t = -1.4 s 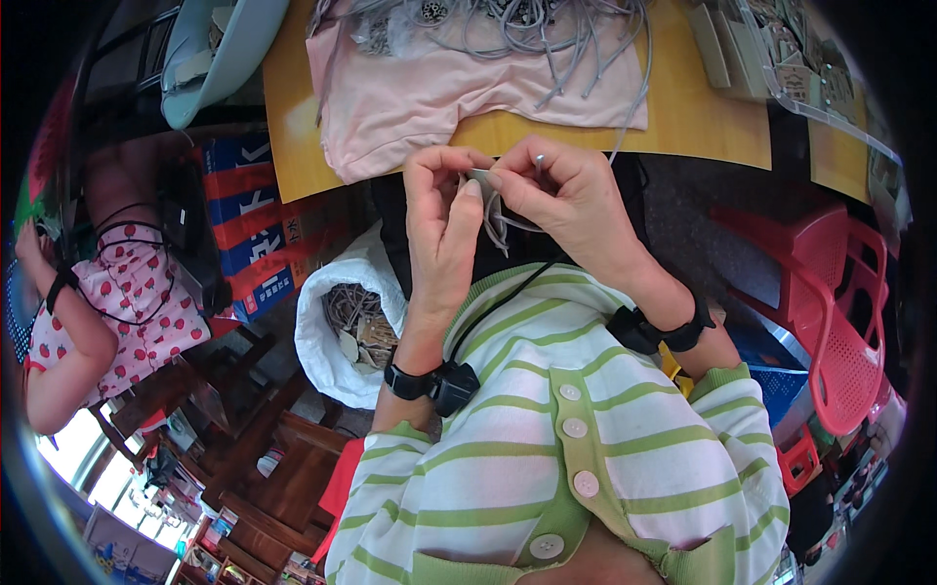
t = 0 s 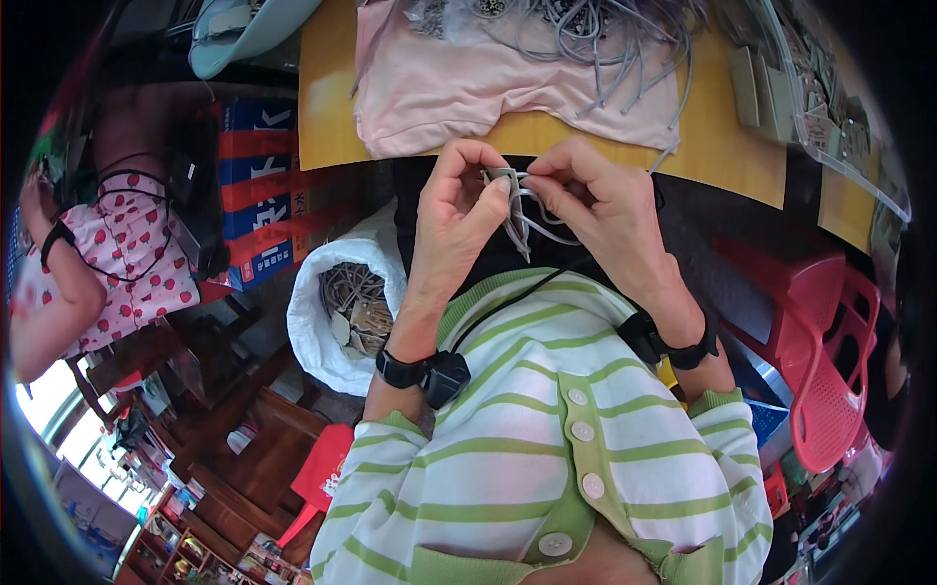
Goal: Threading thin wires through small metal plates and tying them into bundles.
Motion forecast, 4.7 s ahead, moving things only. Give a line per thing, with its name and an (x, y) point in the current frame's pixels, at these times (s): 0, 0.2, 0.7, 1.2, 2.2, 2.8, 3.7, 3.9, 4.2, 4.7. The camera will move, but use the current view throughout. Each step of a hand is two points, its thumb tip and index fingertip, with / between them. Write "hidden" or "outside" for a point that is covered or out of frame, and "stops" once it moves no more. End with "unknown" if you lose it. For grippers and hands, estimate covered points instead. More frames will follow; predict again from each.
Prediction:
small stack of brown tag plates: (511, 208) (508, 209) (516, 212) (529, 200) (526, 194) (534, 197) (538, 204) (536, 203) (534, 196) (527, 181)
thin grey cord: (533, 214) (530, 214) (534, 224) (540, 211) (552, 210) (560, 213) (562, 218) (561, 218) (557, 212) (557, 202)
left hand: (509, 181)/(501, 163) (507, 180)/(505, 163) (512, 193)/(511, 178) (525, 182)/(527, 166) (516, 183)/(519, 174) (520, 185)/(527, 168) (518, 187)/(520, 174) (518, 184)/(517, 166) stops
right hand: (536, 187)/(547, 175) (532, 188)/(541, 179) (529, 199)/(532, 187) (547, 183)/(550, 175) (551, 193)/(544, 180) (559, 189)/(544, 183) (556, 182)/(551, 174) (551, 186)/(546, 184) (549, 185)/(544, 180) (546, 170)/(543, 170)

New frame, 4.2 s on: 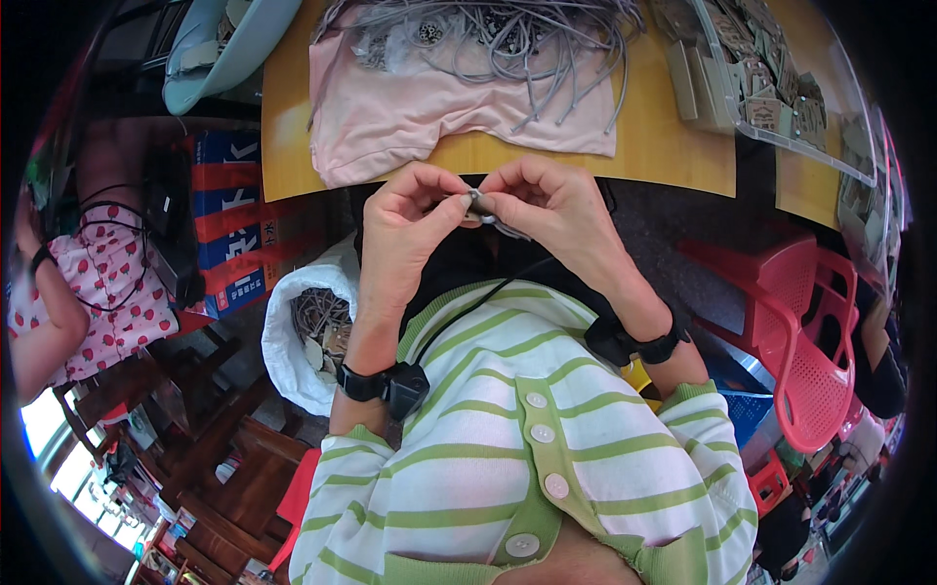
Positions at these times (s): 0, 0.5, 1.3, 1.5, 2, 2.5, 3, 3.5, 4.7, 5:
small stack of brown tag plates: (477, 211) (469, 197) (471, 202) (471, 200) (496, 212) (496, 299) (492, 333) (431, 274) (454, 238) (451, 240)
thin grey cord: (501, 224) (500, 215) (492, 200) (489, 196) (517, 211) (515, 239) (519, 267) (460, 263) (470, 205) (471, 209)
left hand: (464, 199)/(462, 187) (461, 197)/(460, 184) (456, 198)/(449, 187) (456, 196)/(448, 186) (464, 190)/(461, 169) (488, 277)/(492, 246) (481, 305)/(490, 295) (418, 243)/(433, 214) (454, 210)/(448, 178) (446, 211)/(443, 186)
right hand: (490, 199)/(487, 195) (486, 185)/(485, 185) (477, 200)/(485, 188) (482, 195)/(489, 181) (492, 175)/(485, 170) (537, 82)/(521, 94) (585, 29)/(579, 36) (574, 284)/(575, 266) (496, 215)/(504, 210) (495, 219)/(507, 222)

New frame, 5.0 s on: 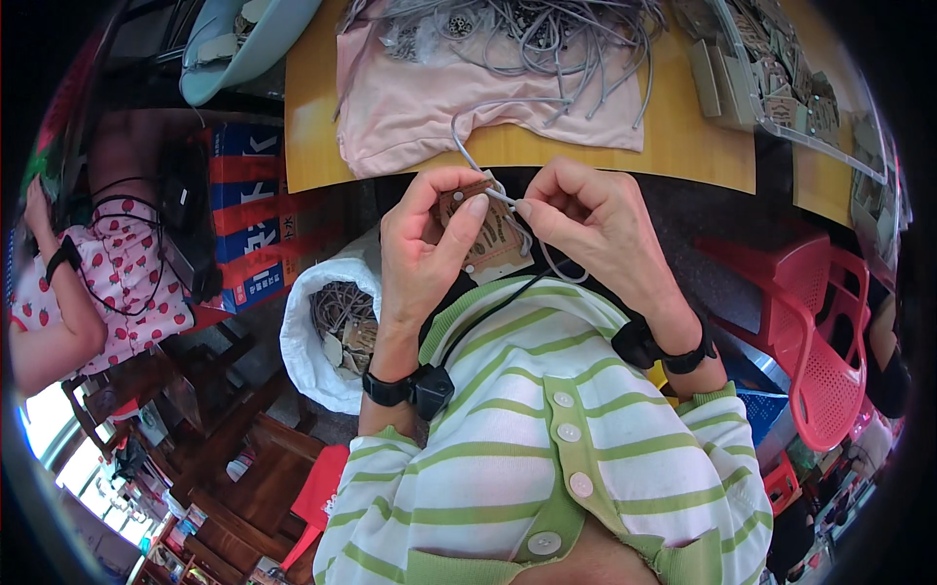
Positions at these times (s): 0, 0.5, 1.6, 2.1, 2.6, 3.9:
small stack of brown tag plates: (485, 231) (483, 239) (498, 237) (499, 228) (509, 225) (491, 267)
thin grey cord: (505, 200) (498, 200) (493, 184) (499, 181) (501, 175) (510, 238)
left hand: (480, 202)/(476, 177) (476, 202)/(475, 186) (488, 207)/(490, 190) (498, 197)/(490, 184) (498, 197)/(491, 184) (489, 226)/(475, 209)
right hand: (530, 210)/(540, 214) (527, 220)/(541, 214) (519, 214)/(529, 200) (518, 199)/(522, 197) (516, 191)/(522, 199) (517, 219)/(507, 206)

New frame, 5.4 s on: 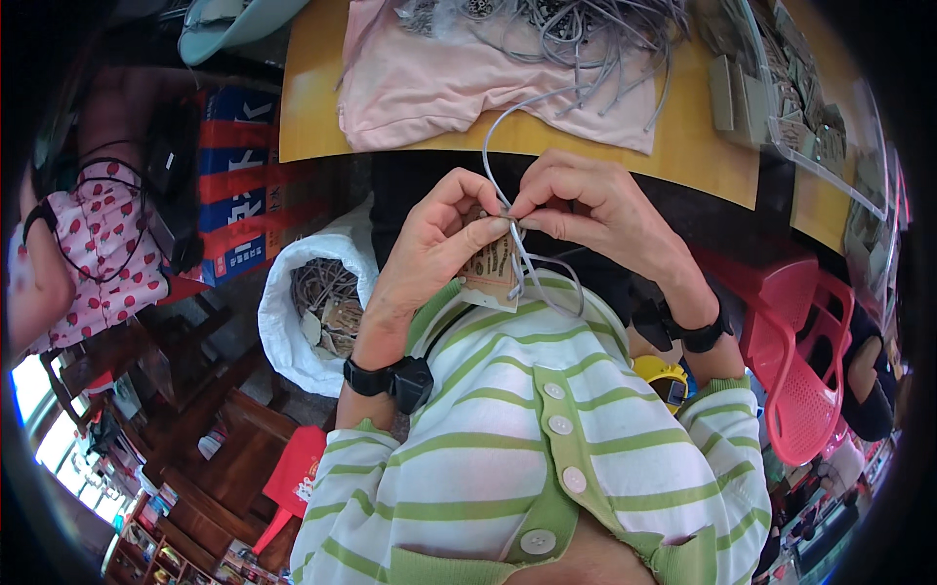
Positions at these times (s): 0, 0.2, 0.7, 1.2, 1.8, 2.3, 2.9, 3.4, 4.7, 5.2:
small stack of brown tag plates: (490, 263) (495, 269) (499, 278) (486, 274) (471, 287) (451, 266) (455, 270) (459, 226) (479, 217) (485, 211)
thin grey cord: (517, 237) (523, 245) (531, 249) (519, 222) (524, 218) (477, 232) (491, 237) (490, 208) (493, 212) (493, 204)
left hand: (507, 225)/(493, 211) (511, 227)/(499, 213) (519, 236)/(510, 218) (506, 223)/(503, 212) (496, 229)/(505, 230) (464, 188)/(476, 192) (485, 209)/(483, 210) (419, 165)/(483, 159) (472, 219)/(474, 196) (486, 218)/(487, 194)
right hand: (533, 225)/(524, 212) (537, 225)/(528, 216) (542, 237)/(542, 228) (592, 66)/(570, 69) outside (515, 199)/(503, 172) (534, 206)/(534, 187) (525, 221)/(527, 199) (531, 222)/(527, 206) (523, 200)/(529, 183)

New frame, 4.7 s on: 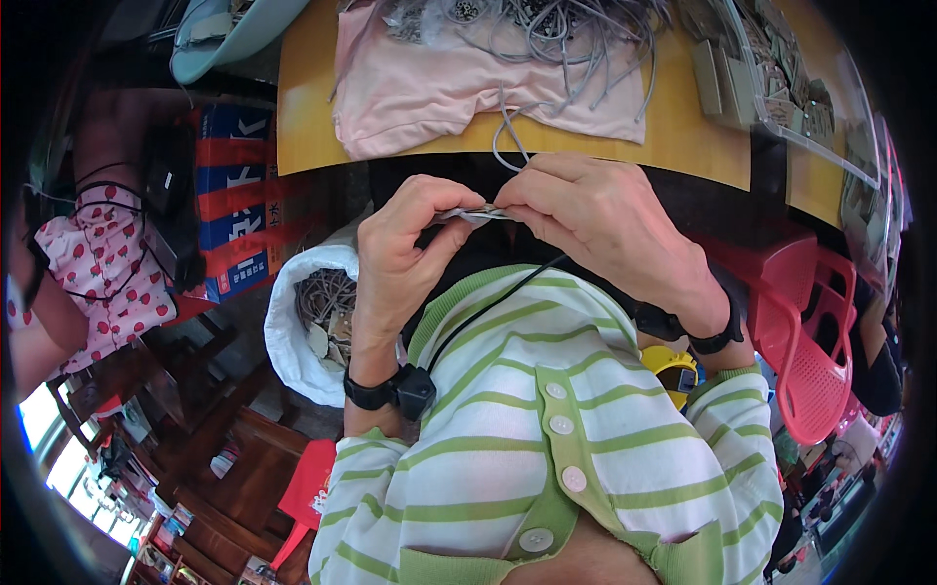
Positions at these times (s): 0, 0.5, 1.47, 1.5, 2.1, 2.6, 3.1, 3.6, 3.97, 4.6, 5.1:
small stack of brown tag plates: (477, 218) (482, 212) (485, 201) (487, 201) (471, 207) (464, 208) (447, 219) (462, 233) (498, 272) (517, 296) hidden
thin grey cord: (490, 212) (490, 205) (497, 194) (499, 193) (513, 198) (495, 203) (483, 218) (509, 228) (550, 276) (558, 288) (548, 279)
left hand: (470, 220)/(471, 198) (484, 219)/(483, 195) (486, 212)/(495, 170) (487, 212)/(498, 171) (477, 212)/(478, 186) (466, 216)/(465, 191) (448, 225)/(447, 205) (452, 246)/(452, 230) (510, 274)/(518, 253) (506, 297)/(508, 273) (532, 371)/(565, 291)
right hand: (528, 219)/(523, 204) (518, 198)/(523, 181) (524, 212)/(533, 197) (524, 213)/(533, 198) (553, 182)/(548, 162) (550, 203)/(541, 183) (544, 220)/(538, 208) (577, 237)/(582, 228) (565, 310)/(585, 255) (612, 315)/(612, 299) (568, 370)/(574, 352)

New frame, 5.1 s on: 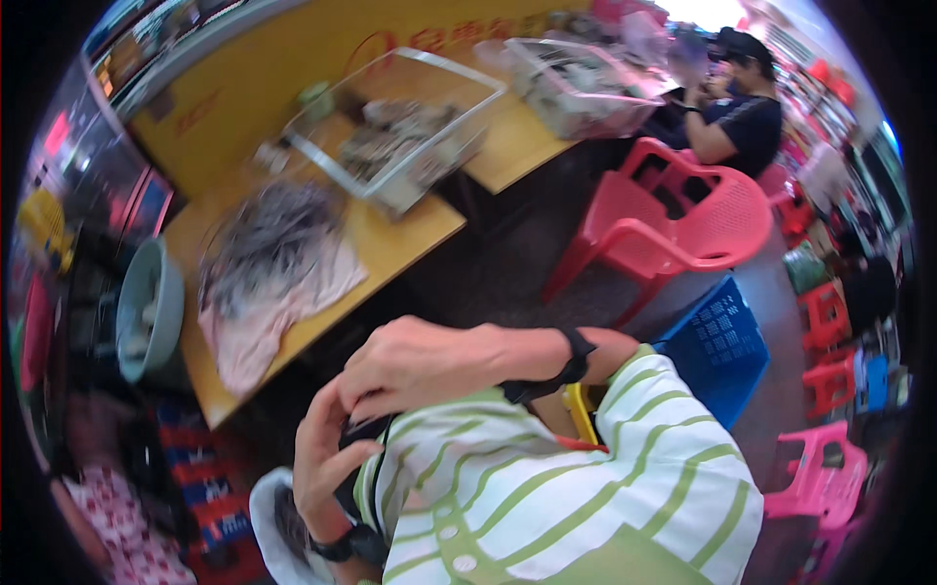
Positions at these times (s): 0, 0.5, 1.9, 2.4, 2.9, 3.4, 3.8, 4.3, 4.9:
thin grey cord: (347, 383) (351, 387) (365, 417) (369, 414) (382, 424) (372, 432) (354, 431) (330, 420) (324, 424)
left hand: (381, 442)/(355, 379) (354, 415)/(355, 407) (384, 426)/(376, 421) (381, 424)/(381, 420) (387, 434)/(381, 430) (378, 432)/(366, 425) (357, 429)/(354, 418) (328, 419)/(327, 415) (321, 429)/(318, 418)
right hand: (370, 410)/(370, 400) (367, 376)/(369, 364) (355, 404)/(363, 399) (371, 412)/(381, 406) (388, 418)/(380, 408) (383, 423)/(405, 431) (378, 405)/(419, 419) (348, 417)/(344, 406) (333, 428)/(336, 419)

